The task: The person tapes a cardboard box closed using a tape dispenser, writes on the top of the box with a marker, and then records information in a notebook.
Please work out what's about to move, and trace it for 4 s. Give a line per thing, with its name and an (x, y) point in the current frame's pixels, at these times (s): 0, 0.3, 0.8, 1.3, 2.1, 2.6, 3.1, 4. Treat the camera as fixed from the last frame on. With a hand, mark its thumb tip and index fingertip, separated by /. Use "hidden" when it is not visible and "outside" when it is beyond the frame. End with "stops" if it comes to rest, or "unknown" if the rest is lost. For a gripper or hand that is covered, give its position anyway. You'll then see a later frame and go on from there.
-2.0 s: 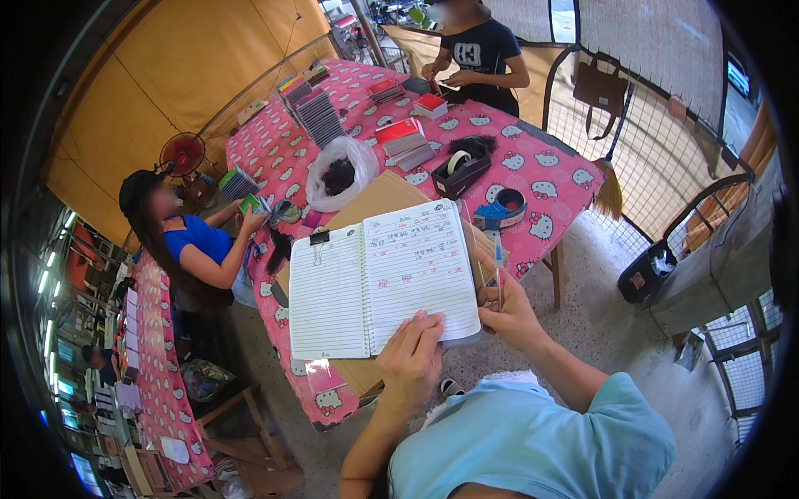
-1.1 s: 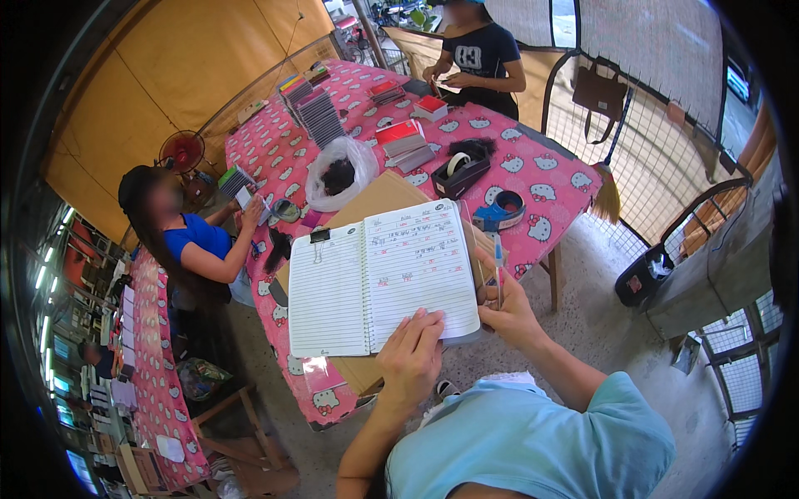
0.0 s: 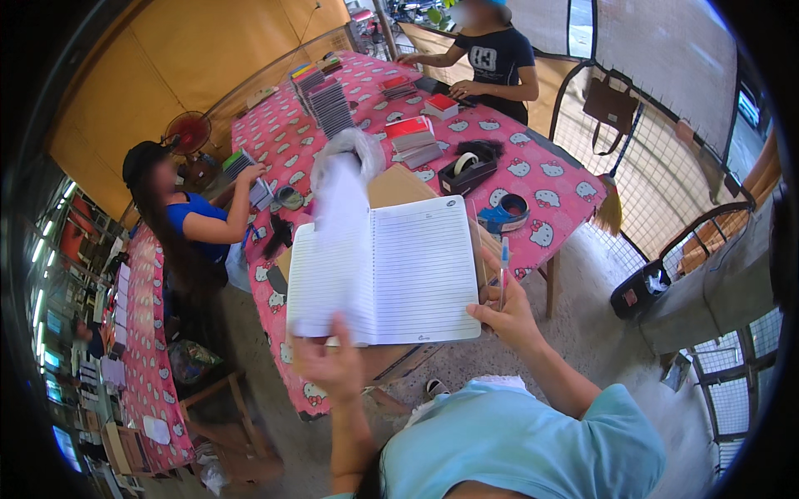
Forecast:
white lined spiral notebook: (375, 276) (374, 278) (360, 283) (342, 300) stops
blue ballpoint pen: (503, 272) (501, 265) (506, 210) (411, 443) outside outside hidden outside
left hand: (340, 318)/(309, 306) (344, 319)/(308, 292) (402, 292)/(360, 261) (433, 472)/(403, 467) unknown
right hand: (471, 312)/(484, 254) (479, 307)/(483, 254) (496, 222)/(486, 192) (418, 444)/(403, 447) outside outside unknown

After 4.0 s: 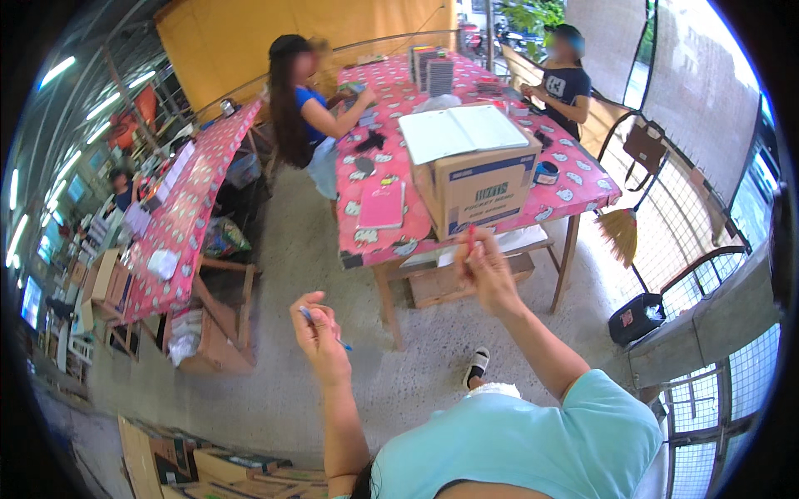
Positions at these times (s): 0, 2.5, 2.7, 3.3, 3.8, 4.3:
blue ballpoint pen: (325, 329) (427, 136) stops
red ballpoint pen: (469, 253) (539, 36) (531, 36) (475, 96) (486, 73) (462, 100)
left hand: (313, 306)/(325, 303) (448, 143)/(463, 129) stops
right hand: (475, 248)/(458, 241) (521, 21)/(519, 28) (511, 22)/(508, 29) (451, 93)/(457, 100) (461, 67)/(465, 75) (443, 94)/(446, 105)

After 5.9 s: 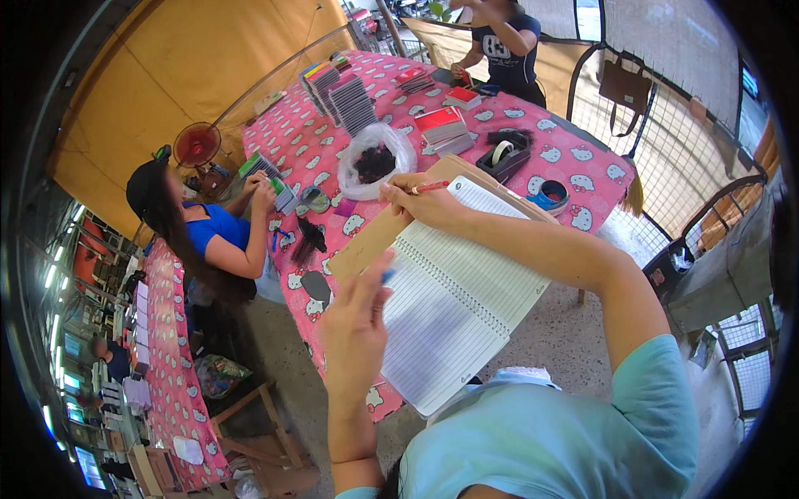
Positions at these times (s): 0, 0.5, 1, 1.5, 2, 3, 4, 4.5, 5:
blue ballpoint pen: (378, 281) (381, 301) (436, 307) stops
red ballpoint pen: (422, 188) (410, 195) (410, 194) (452, 151) (451, 153) (434, 185) (433, 182) (512, 114) hidden
left hand: (382, 303)/(382, 268) (378, 292)/(388, 261) (441, 305)/(453, 260) (442, 306)/(448, 256) (448, 301)/(448, 257) (443, 311)/(435, 257) (441, 309)/(434, 257) (445, 307)/(434, 257) (452, 302)/(438, 256)
right hand: (381, 190)/(386, 204) (375, 195)/(385, 206) (376, 195)/(387, 204) (413, 147)/(412, 166) (408, 151)/(407, 172) (384, 202)/(400, 208) (384, 197)/(398, 205) (452, 98)/(442, 117) (665, 124)/(656, 131)

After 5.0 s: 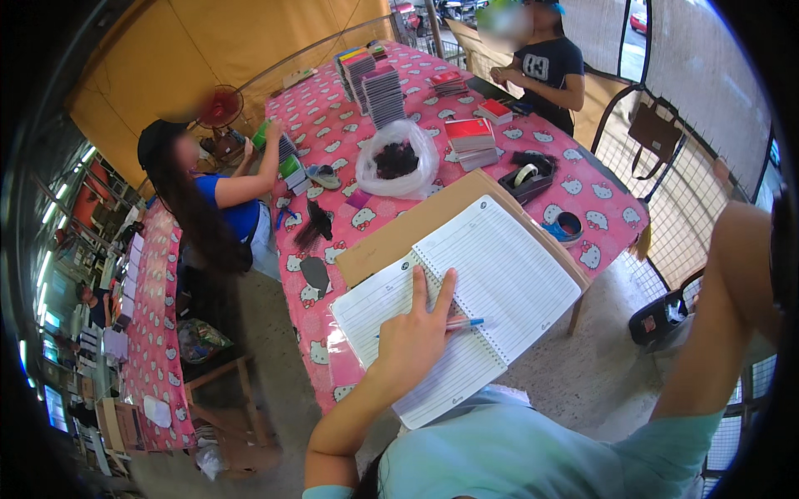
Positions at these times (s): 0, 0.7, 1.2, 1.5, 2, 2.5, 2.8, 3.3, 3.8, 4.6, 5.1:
red ballpoint pen: hidden hidden hidden hidden (682, 190) (451, 192) (462, 182) (461, 185) (483, 159) (468, 196) (484, 183)
left hand: (456, 320)/(450, 273) (452, 320)/(447, 274) (452, 325)/(447, 278) (449, 329)/(449, 280) (452, 322)/(462, 279) (457, 322)/(456, 278) (458, 321)/(452, 279) (449, 320)/(451, 276) (447, 323)/(450, 276) (442, 328)/(442, 276) (444, 329)/(441, 277)
right hand: (692, 185)/(681, 189) (643, 268)/(638, 273) (641, 289)/(635, 293) (667, 281)/(660, 281) (650, 123)/(619, 112) (409, 188)/(414, 204) (420, 180)/(423, 197) (417, 184)/(419, 200) (431, 155)/(433, 170) (415, 200)/(423, 211) (435, 177)/(438, 193)

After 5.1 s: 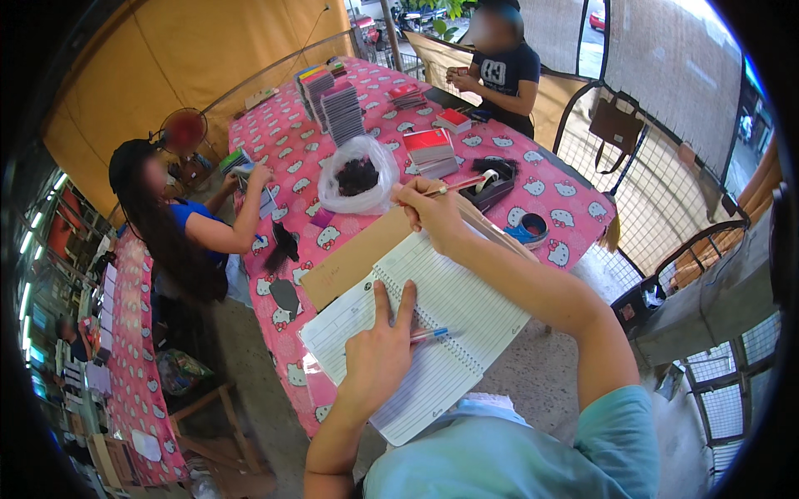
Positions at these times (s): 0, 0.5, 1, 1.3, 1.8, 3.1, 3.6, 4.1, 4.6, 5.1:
red ballpoint pen: (444, 190) (453, 183) (458, 181) (463, 176) (506, 150) (451, 189) (463, 183) (463, 182) (471, 174) (433, 185)
right hand: (395, 187)/(399, 203) (408, 173)/(410, 191) (410, 169)/(412, 187) (419, 163)/(419, 179) (475, 122)/(470, 134) (404, 183)/(411, 202) (418, 170)/(420, 191) (417, 169)/(421, 189) (422, 155)/(424, 176) (374, 190)/(390, 203)

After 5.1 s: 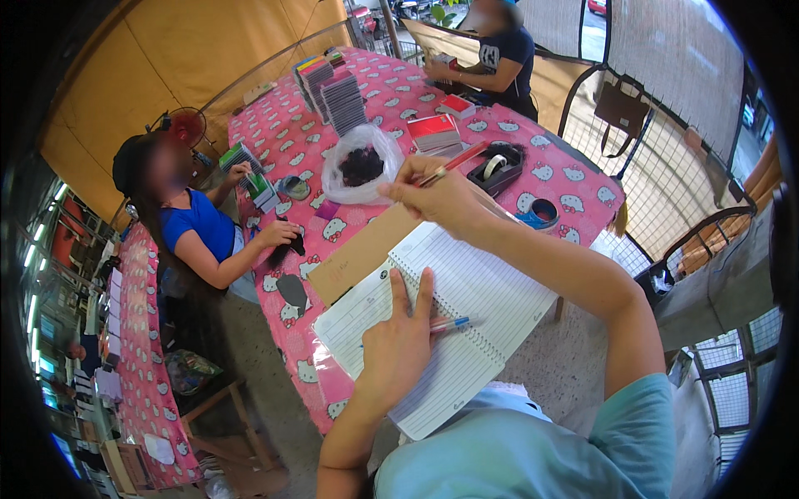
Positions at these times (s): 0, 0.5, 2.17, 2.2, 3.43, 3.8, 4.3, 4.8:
blue ballpoint pen: (427, 329) (427, 328) (427, 331) (428, 331) (377, 302) (416, 317) (421, 321) (422, 323)
red ballpoint pen: (444, 170) (431, 181) (418, 208) (418, 208) (436, 183) (433, 197) (427, 200) (423, 205)
left hand: (439, 320)/(425, 271) (433, 325)/(425, 272) (437, 317)/(423, 271) (438, 317)/(423, 272) (388, 302)/(375, 253) (421, 317)/(422, 267) (431, 312)/(415, 267) (439, 308)/(416, 268)
right hand: (383, 177)/(400, 190) (374, 202)/(397, 205) (399, 233)/(414, 226) (400, 233)/(414, 226) (398, 173)/(401, 202) (381, 213)/(404, 224) (400, 227)/(413, 221) (400, 231)/(414, 224)

